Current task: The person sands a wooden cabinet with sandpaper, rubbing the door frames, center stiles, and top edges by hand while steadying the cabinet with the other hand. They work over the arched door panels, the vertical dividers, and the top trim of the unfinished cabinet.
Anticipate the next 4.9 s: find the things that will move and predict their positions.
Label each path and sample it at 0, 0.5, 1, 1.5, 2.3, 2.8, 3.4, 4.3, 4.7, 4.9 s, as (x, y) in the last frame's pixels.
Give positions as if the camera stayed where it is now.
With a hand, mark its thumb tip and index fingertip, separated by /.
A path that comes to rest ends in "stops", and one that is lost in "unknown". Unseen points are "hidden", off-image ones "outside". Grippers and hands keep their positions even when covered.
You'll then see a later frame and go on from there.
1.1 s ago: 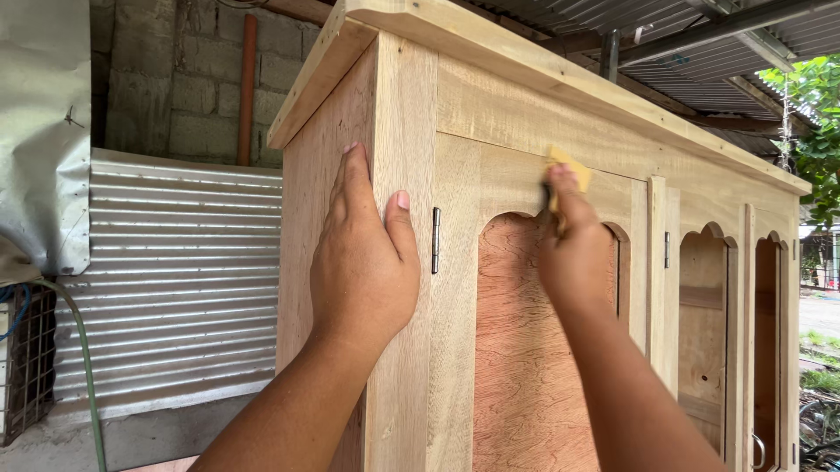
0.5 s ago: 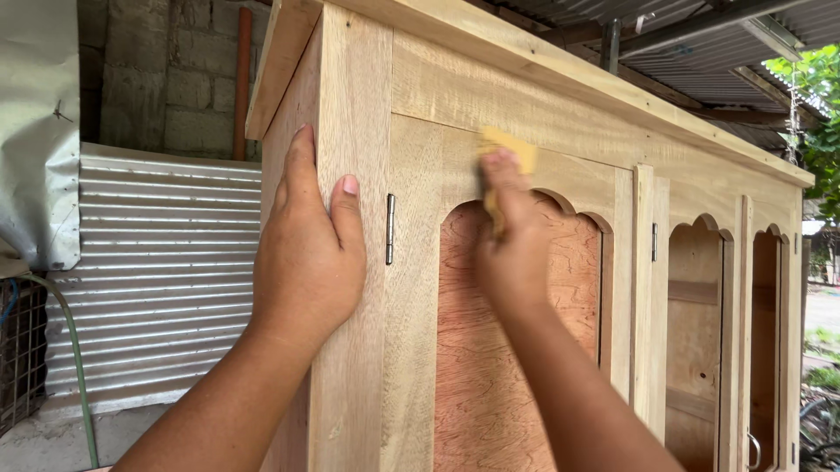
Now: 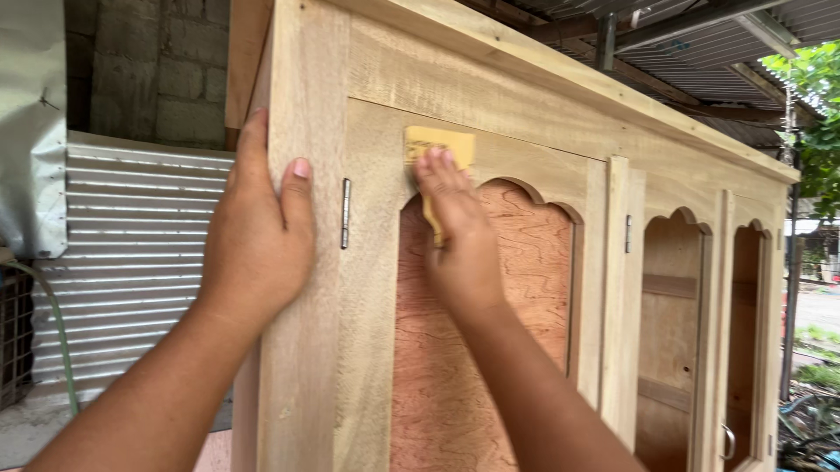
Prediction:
yellow sandpaper sheet: (440, 155) (406, 354) (425, 295) (328, 136) (440, 154) (470, 173) (452, 158) (489, 168) (472, 160) (457, 156)
left hand: (301, 166)/(254, 118) (396, 404)/(392, 388) (382, 316)/(416, 301) (361, 161)/(386, 88) (447, 201)/(497, 183) (473, 223)/(520, 205) (469, 214)/(517, 201) (494, 221)/(534, 216) (488, 218)/(523, 207) (455, 214)/(491, 202)
right hand: (456, 220)/(414, 166) (407, 396)/(429, 395) (475, 352)/(492, 309) (505, 256)/(555, 192) (510, 237)/(552, 191) (516, 235)/(560, 192) stops

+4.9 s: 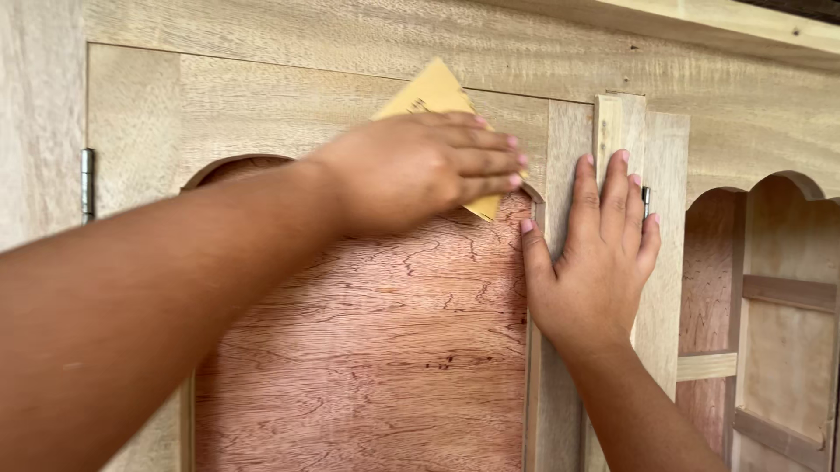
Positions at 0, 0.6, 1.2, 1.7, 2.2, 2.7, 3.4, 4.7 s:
yellow sandpaper sheet: (444, 125) (331, 115) (366, 124) (325, 105) (360, 118) (316, 132) (221, 147) (232, 128)
left hand: (446, 197)/(494, 180) (371, 179)/(416, 157) (390, 175)/(460, 159) (376, 186)/(432, 164) (368, 183)/(414, 165) (346, 184)/(398, 146) (258, 204)/(315, 175) (279, 192)/(303, 180)
right hand: (527, 222)/(591, 160) (523, 211)/(579, 146) (489, 192)/(544, 120) (490, 193)/(546, 117) (492, 192)/(546, 118) (490, 199)/(543, 126) (489, 198)/(545, 124) (497, 196)/(552, 126)

